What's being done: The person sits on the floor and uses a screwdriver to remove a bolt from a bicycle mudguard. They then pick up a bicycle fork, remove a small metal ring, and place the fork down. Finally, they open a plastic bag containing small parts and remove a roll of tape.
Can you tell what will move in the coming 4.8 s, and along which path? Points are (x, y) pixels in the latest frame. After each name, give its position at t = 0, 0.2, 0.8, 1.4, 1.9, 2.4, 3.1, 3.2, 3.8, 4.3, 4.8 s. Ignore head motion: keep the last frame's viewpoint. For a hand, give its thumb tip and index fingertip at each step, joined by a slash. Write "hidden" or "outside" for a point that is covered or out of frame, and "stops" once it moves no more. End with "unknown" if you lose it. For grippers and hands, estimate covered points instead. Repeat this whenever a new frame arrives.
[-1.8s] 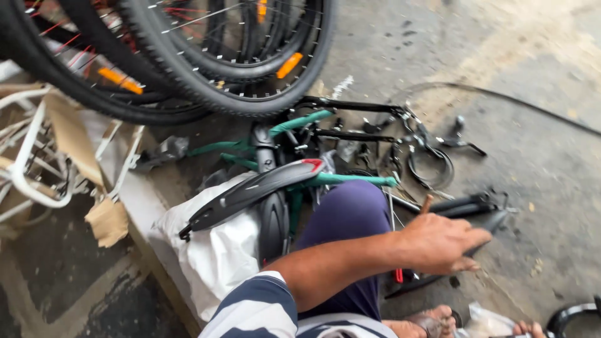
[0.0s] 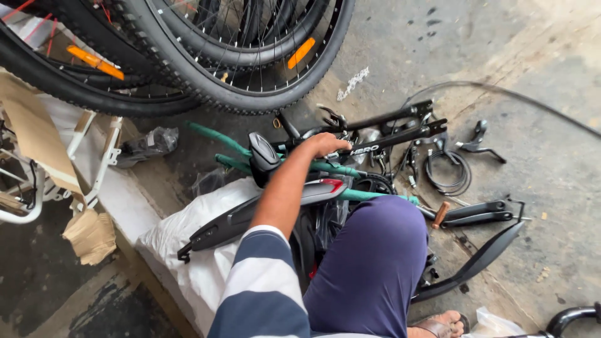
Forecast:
black fork with HERO logo: (362, 143) (376, 147) outside (461, 137) (449, 142) (451, 143) (450, 144) (450, 143) (449, 143) (450, 145) (454, 145)
threaded metal headset ring: hidden hidden (552, 325) (477, 312) (490, 334) (489, 333) (488, 334) (486, 334) stops
black headset lock nut: hidden hidden (548, 334) (481, 322) (484, 330) (489, 335) outside outside outside outside hidden
left hand: (355, 147)/(341, 149) (365, 148)/(362, 152) outside (483, 192)/(501, 188) (472, 189)/(481, 179) (474, 191)/(482, 180) (472, 191)/(480, 180) (473, 191)/(480, 180) (475, 194)/(479, 182) stops

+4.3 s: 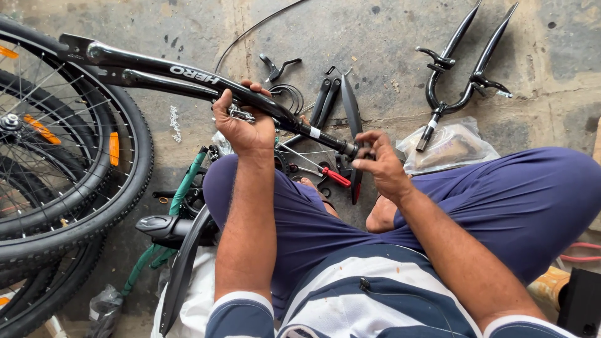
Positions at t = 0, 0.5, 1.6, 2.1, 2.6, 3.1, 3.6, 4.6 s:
black headset lock nut: (368, 155) hidden (362, 154) (360, 156) (360, 158) (359, 161) (358, 164) (372, 167)
right hand: (358, 151)/(357, 139) (361, 153)/(357, 141) (361, 152)/(355, 146) (359, 153)/(353, 147) (359, 153)/(353, 148) (357, 155)/(353, 145) (358, 146)/(347, 147) (367, 143)/(359, 148)

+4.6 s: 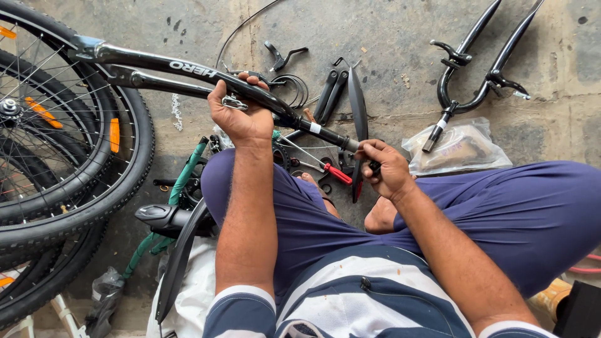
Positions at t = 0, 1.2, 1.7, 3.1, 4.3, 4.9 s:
black fork with HERO logo: (216, 79) (223, 77) (225, 77) (229, 84) (226, 82) (223, 77)
threaded metal headset ring: (353, 146) (360, 151) (359, 156) (358, 155) (363, 157) (364, 152)
black headset lock nut: (374, 167) (370, 154) (367, 161) hidden hidden hidden
right hand: (370, 142)/(362, 146) (341, 159)/(354, 140) (341, 161)/(352, 143) (341, 159)/(346, 145) (346, 157)/(347, 149) (346, 156)/(350, 145)

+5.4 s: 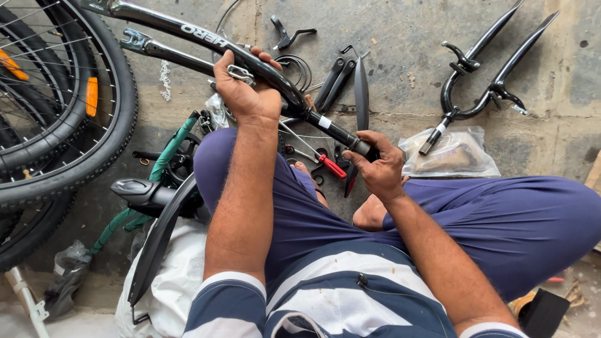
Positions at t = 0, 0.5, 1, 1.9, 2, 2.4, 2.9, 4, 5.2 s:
black headset lock nut: (373, 154) (370, 155) (371, 157) (369, 158) (370, 158) (371, 157) (371, 156) (374, 157) (369, 172)
right hand: (345, 152)/(359, 134) (344, 152)/(356, 135) (344, 153)/(360, 139) (344, 156)/(358, 139) (345, 156)/(358, 137) (345, 156)/(359, 136) (345, 153)/(359, 134) (355, 150)/(365, 129) (373, 135)/(347, 152)

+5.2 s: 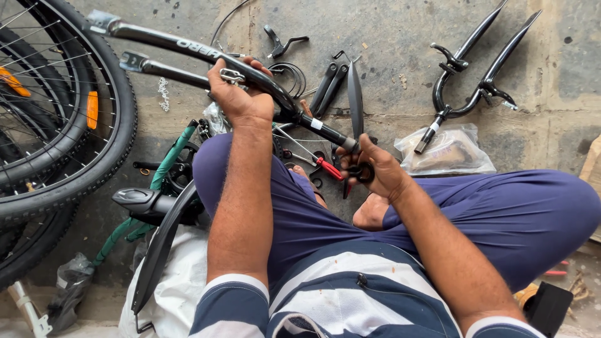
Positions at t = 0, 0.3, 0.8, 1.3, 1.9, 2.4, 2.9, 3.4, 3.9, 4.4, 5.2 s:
black fork with HERO logo: (222, 59) (226, 56) (223, 61) (224, 66) (223, 65) (226, 68) (227, 70) (236, 65) (236, 68) (248, 80) (235, 64)
threaded metal headset ring: (350, 145) (349, 150) (353, 148) (352, 154) (350, 153) (352, 151) (349, 154) (352, 163) (347, 161) (345, 157) (347, 155)
black headset lock nut: (364, 173) hidden hidden hidden (364, 161) (364, 162) (365, 163) (371, 180) (362, 185) stops
left hand: (221, 62)/(237, 58) (225, 60)/(240, 57) (221, 63)/(237, 60) (218, 64)/(235, 62) (211, 62)/(234, 60) (210, 66)/(235, 63) (208, 66)/(234, 64) (213, 66)/(242, 59) (211, 66)/(239, 62) (213, 57)/(243, 60) (211, 56)/(236, 54)
right hand: (367, 136)/(342, 154) (344, 154)/(342, 153) (346, 154)/(345, 151) (344, 157)/(345, 152) (338, 159)/(352, 141) (340, 158)/(354, 139) (338, 162)/(353, 144) (374, 150)/(355, 149) (362, 160)/(349, 155) (364, 153)/(344, 143) (359, 153)/(351, 146)

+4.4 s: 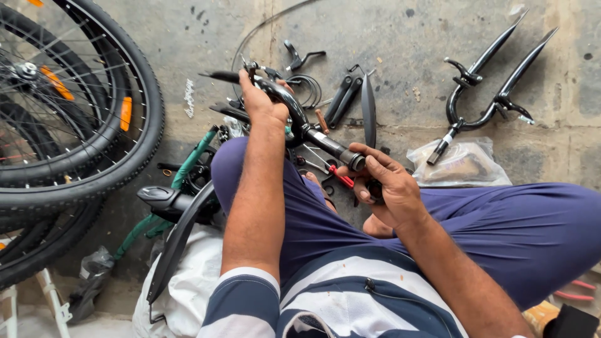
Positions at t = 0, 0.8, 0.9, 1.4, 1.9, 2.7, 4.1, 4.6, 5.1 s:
black fork with HERO logo: (268, 89) (257, 74) (260, 68) (253, 43) (238, 31) (279, 36) (269, 35) (280, 35) (280, 34)
wooden-handled screwdriver: (322, 122) (322, 122) (322, 122) (322, 122) (322, 122) (351, 123) (340, 148) stops
threaded metal headset ring: (355, 161) (358, 160) (368, 159) hidden hidden hidden hidden hidden hidden
black headset lock nut: (375, 189) (374, 187) (376, 181) (366, 152) (359, 133) stops
left hand: (237, 68)/(264, 71) (235, 66)/(258, 65) (236, 61)/(256, 57) (240, 46)/(253, 41) (249, 53)/(241, 35) (288, 58)/(279, 32) (285, 52)/(275, 33) (291, 53)/(281, 33) (291, 54)/(282, 34)
right hand: (373, 158)/(355, 148) (369, 158)/(362, 152) (372, 150)/(363, 145) (335, 156)/(337, 150) (331, 139)/(327, 136) (353, 150)/(348, 128) (362, 175)/(350, 149) (356, 165)/(349, 145) (357, 161)/(351, 139)

